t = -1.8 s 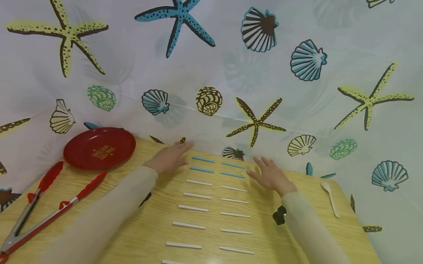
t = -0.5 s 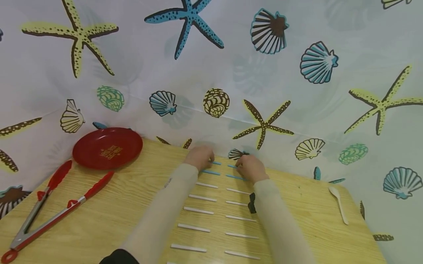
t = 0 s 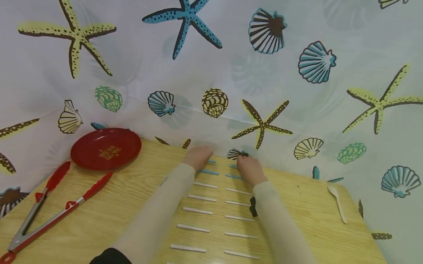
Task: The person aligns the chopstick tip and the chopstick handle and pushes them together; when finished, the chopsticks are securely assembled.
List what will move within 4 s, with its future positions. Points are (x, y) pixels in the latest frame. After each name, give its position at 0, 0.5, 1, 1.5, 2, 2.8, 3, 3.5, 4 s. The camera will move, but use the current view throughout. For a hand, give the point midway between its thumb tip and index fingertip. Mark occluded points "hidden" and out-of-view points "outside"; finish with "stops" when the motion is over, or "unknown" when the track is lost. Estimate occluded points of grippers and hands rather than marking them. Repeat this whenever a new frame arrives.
blue chopstick handle: (208, 162) (207, 156) (213, 159) (212, 167) (213, 169) (214, 172) (214, 173) (214, 171) (209, 172)
blue chopstick tip: (238, 167) (249, 167) (249, 166) (238, 173) (237, 173) (235, 176) (235, 176) (232, 175) (229, 175)
left hand: (197, 157) (197, 155) (203, 158) (202, 165) (204, 166) (206, 170) (206, 171) (210, 171) (199, 172)
right hand: (226, 162) (234, 165) (233, 164) (224, 170) (223, 170) (227, 175) (225, 175) (220, 174) (219, 173)

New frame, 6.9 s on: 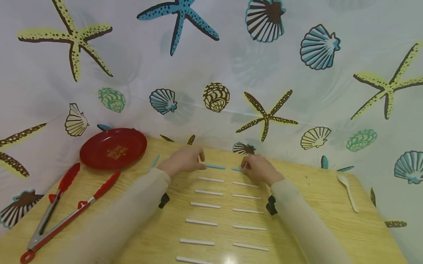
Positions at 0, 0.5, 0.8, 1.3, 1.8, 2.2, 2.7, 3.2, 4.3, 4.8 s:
left hand: (193, 162) (206, 161) (207, 165) (207, 164) (206, 163) (204, 160) (203, 158) (211, 162) (214, 164) (213, 165)

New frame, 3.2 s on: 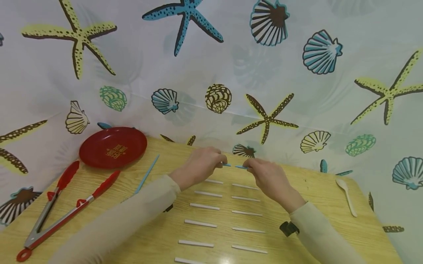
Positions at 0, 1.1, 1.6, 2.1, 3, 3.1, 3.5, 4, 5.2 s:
blue chopstick handle: (220, 164) (221, 167) (221, 167) (223, 172) (166, 181) (161, 181) (150, 185) (148, 187) hidden
blue chopstick tip: (246, 168) (242, 169) (242, 169) (238, 163) (179, 157) (175, 158) (164, 161) (162, 163) hidden
left hand: (211, 163) (214, 165) (214, 166) (215, 167) (167, 162) (163, 162) (154, 164) (154, 161) (180, 162)
right hand: (232, 165) (229, 167) (229, 166) (224, 162) (227, 176) (227, 178) stops

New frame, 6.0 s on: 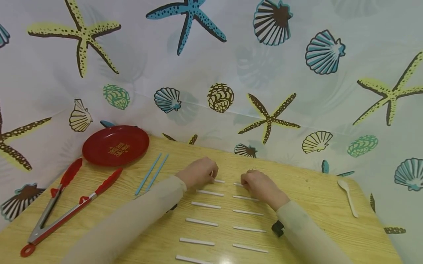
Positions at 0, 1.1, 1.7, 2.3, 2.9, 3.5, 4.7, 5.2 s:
white chopstick handle: (213, 180) (214, 180) (217, 166) (223, 159) (225, 162) (224, 162) (222, 166) (220, 167)
white chopstick tip: (244, 185) (243, 185) (250, 175) (251, 162) (248, 164) (246, 165) (243, 167) (238, 159)
left hand: (204, 176) (205, 173) (207, 163) (212, 157) (216, 161) (216, 161) (213, 164) (210, 164)
right hand: (230, 180) (231, 178) (235, 171) (234, 161) (231, 163) (231, 163) (229, 164) (223, 163)

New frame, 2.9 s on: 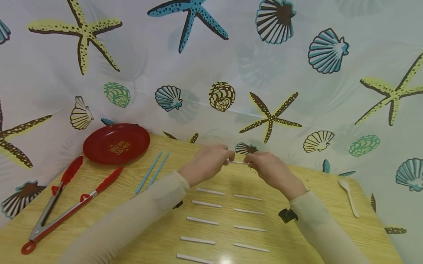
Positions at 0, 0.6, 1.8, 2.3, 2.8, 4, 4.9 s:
white chopstick handle: (226, 161) (225, 161) (223, 165) (221, 166) (185, 174) (161, 186) (160, 186)
white chopstick tip: (249, 164) (247, 164) (244, 166) (239, 159) (199, 156) (173, 163) (173, 163)
left hand: (216, 160) (217, 160) (214, 163) (211, 163) (182, 165) (162, 169) (172, 162)
right hand: (232, 162) (232, 162) (230, 163) (224, 162) (228, 187) (231, 191) (230, 191)

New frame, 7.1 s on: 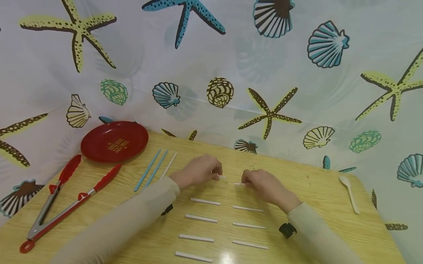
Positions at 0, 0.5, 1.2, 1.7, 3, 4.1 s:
white chopstick handle: (215, 175) (219, 167) (222, 166) (222, 167) (226, 173) (184, 179)
white chopstick tip: (246, 184) (247, 170) (245, 169) (244, 171) (246, 170) (201, 159)
left hand: (208, 174) (212, 165) (215, 165) (215, 166) (219, 169) (182, 167)
right hand: (231, 179) (229, 167) (228, 166) (229, 168) (230, 170) (226, 196)

